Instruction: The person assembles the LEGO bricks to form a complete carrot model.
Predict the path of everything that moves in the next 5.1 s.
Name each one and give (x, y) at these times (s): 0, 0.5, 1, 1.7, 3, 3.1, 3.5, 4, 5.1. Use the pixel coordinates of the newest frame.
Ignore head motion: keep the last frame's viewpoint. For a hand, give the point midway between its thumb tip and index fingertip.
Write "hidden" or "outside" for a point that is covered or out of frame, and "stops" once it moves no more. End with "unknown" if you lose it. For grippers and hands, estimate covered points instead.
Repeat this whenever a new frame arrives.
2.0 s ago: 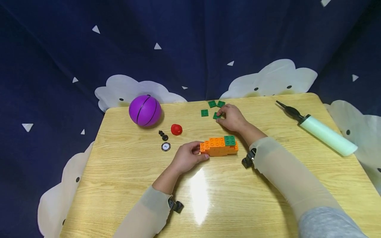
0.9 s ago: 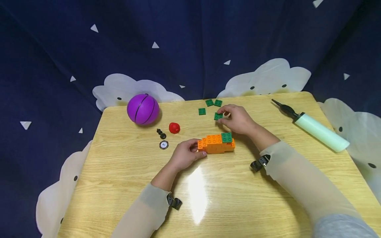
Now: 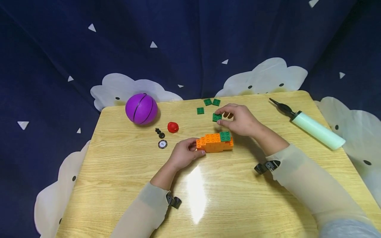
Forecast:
green square LEGO brick: (217, 118) (216, 123) (215, 132) (215, 137) stops
right hand: (218, 118) (218, 124) (216, 133) (216, 137) (216, 137) (217, 135) (219, 126) (220, 119) (218, 111)

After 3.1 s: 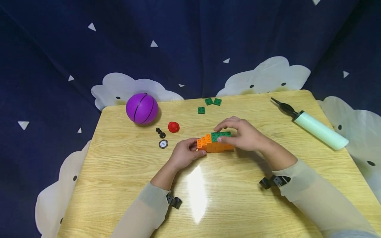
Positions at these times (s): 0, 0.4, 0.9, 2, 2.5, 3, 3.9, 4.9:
green square LEGO brick: (218, 102) (218, 102) (218, 102) (218, 102) (218, 102) (217, 101) (220, 113) (219, 117)
right hand: (218, 135) (220, 126) (221, 119) (219, 111) (218, 108) (219, 108) (223, 115) (220, 118)

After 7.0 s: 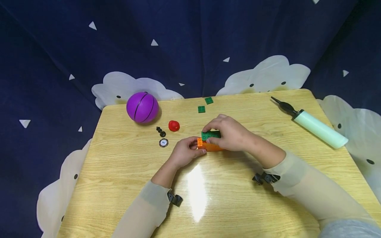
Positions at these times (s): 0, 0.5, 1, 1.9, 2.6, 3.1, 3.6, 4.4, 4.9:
right hand: (206, 136) (206, 137) (208, 138) (208, 133) (212, 118) (213, 111) (213, 108) (211, 105) (212, 105)

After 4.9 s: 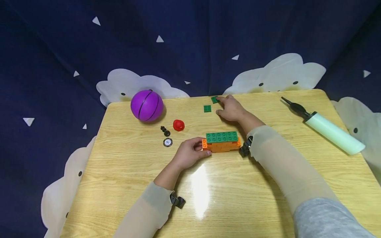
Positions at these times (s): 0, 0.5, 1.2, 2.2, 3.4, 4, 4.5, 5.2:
green square LEGO brick: (215, 100) (219, 111) (227, 117) (235, 121) (240, 134) stops
right hand: (218, 104) (223, 113) (229, 118) (235, 122) (238, 133) (237, 136) (237, 136) (238, 141)

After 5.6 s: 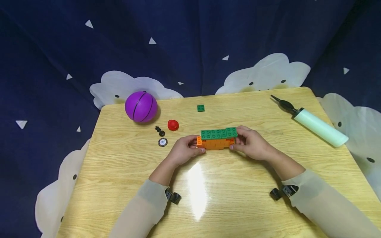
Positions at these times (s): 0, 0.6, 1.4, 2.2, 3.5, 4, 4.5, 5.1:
green square LEGO brick: (201, 108) (201, 108) (201, 108) (201, 108) (200, 115) (199, 118) (197, 121) (193, 125)
left hand: (205, 145) (200, 138) (200, 120) (200, 110) (201, 116) (201, 119) (200, 122) (197, 126)

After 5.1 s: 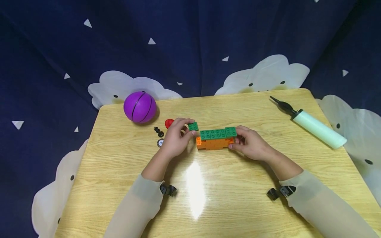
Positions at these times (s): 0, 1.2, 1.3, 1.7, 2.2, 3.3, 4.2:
orange LEGO carrot model: (215, 141) (215, 142) (215, 142) (215, 142) (214, 141) (212, 141) (209, 137)
green square LEGO brick: (215, 134) (214, 134) (214, 134) (214, 134) (214, 134) (212, 133) (208, 124)
green square LEGO brick: (205, 135) (206, 134) (206, 134) (206, 134) (206, 134) (203, 134) (199, 125)
green square LEGO brick: (230, 132) (230, 132) (230, 132) (229, 132) (229, 132) (227, 132) (222, 121)
green square LEGO brick: (193, 126) (199, 134) (199, 134) (198, 133) (199, 133) (196, 133) (193, 124)
left hand: (197, 127) (204, 134) (204, 133) (204, 132) (204, 133) (200, 141) (197, 138)
right hand: (232, 144) (232, 145) (233, 145) (233, 145) (232, 145) (231, 144) (225, 136)

